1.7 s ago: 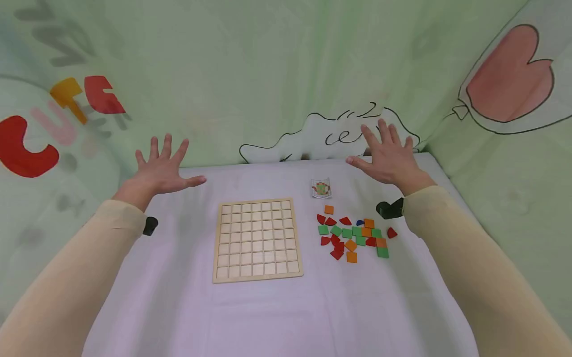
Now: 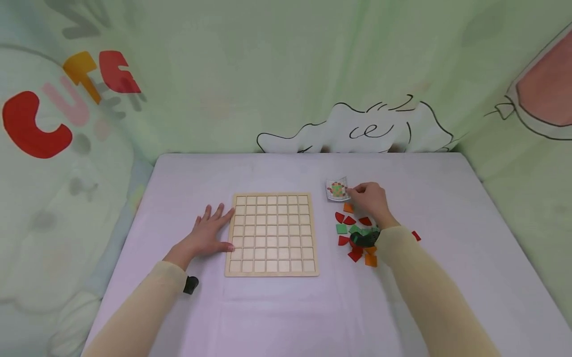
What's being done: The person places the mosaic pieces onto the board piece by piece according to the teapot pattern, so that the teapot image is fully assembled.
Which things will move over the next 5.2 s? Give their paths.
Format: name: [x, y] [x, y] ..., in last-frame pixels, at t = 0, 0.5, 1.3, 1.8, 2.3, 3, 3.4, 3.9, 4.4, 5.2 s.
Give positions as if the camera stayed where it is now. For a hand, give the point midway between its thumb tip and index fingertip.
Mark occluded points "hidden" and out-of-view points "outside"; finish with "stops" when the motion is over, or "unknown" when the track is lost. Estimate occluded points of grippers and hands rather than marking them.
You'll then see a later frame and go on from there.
teapot pattern card: [337, 189] [325, 205] stops
blue semicircle piece: [381, 224] [381, 224] [381, 224] [381, 224] [381, 224] [381, 223] [380, 222] [366, 208] [320, 196] [279, 198]
right hand: [362, 193] [351, 208] [352, 212] [353, 211] [387, 216] [394, 224] [393, 223] [380, 209] [335, 197] [293, 198]

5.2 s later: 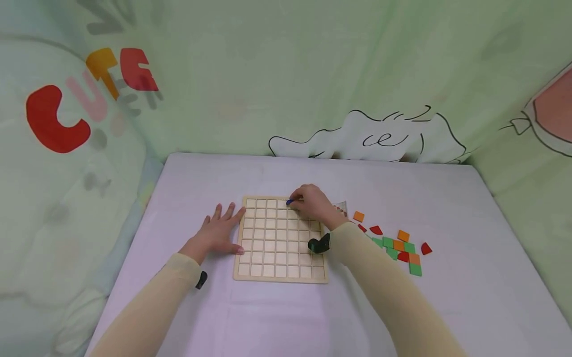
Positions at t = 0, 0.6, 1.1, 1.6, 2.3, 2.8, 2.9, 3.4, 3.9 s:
right hand: [303, 203] [296, 205] [297, 205] [295, 204] [295, 204] [296, 202] [300, 200] [362, 203] [386, 227]

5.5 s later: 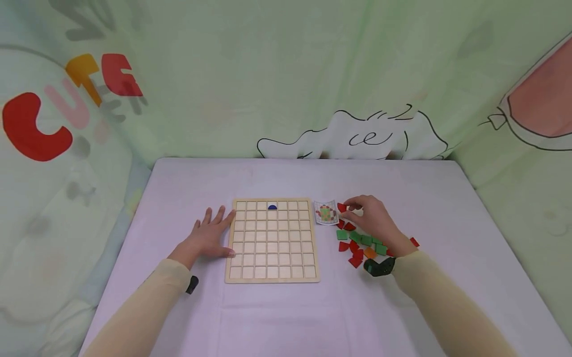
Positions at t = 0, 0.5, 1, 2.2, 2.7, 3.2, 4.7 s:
red quarter-circle piece: [342, 207] [290, 210] [269, 214] [262, 213] stops
right hand: [356, 211] [305, 213] [284, 217] [277, 218] [276, 218] [272, 213] [280, 211]

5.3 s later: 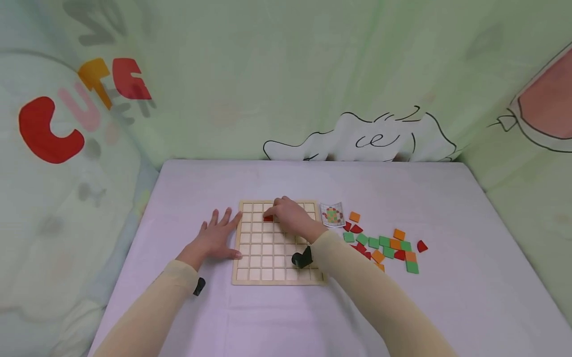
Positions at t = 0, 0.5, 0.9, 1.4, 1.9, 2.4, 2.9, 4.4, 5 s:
orange square piece: [354, 217] [354, 217] [354, 217] [354, 217] [354, 217] [355, 216] [352, 210] [280, 216] [279, 216]
right hand: [283, 215] [292, 209] [352, 198] [377, 213] [370, 218] [371, 217] [367, 211] [295, 216] [293, 217]

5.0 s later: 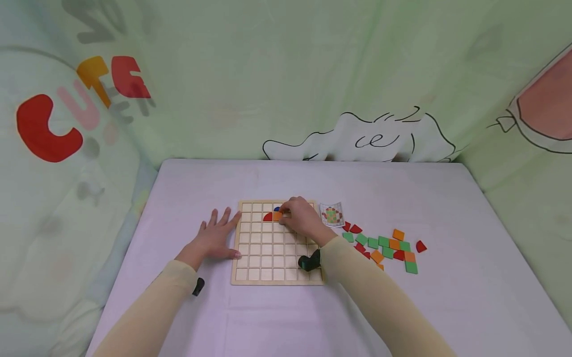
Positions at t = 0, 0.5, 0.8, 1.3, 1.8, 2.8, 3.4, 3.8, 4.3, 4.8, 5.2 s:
red quarter-circle piece: [355, 229] [355, 229] [355, 229] [355, 229] [355, 229] [354, 226] [358, 223] [357, 223] [359, 222] [337, 211] [307, 213]
right hand: [293, 217] [296, 216] [297, 215] [335, 206] [379, 219] [366, 228] [368, 226] [370, 225] [371, 224] [350, 214] [320, 215]

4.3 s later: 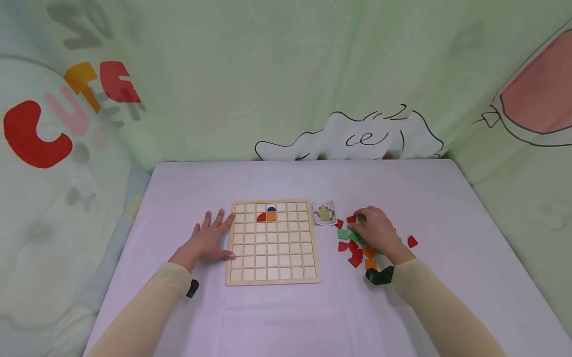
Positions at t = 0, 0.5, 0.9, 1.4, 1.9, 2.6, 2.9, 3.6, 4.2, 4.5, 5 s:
red quarter-circle piece: [351, 219] [329, 209] [300, 212] [284, 214] stops
right hand: [363, 221] [342, 211] [313, 214] [297, 216] [295, 216] [296, 217] [296, 217] [297, 215] [327, 206] [358, 209] [373, 224]

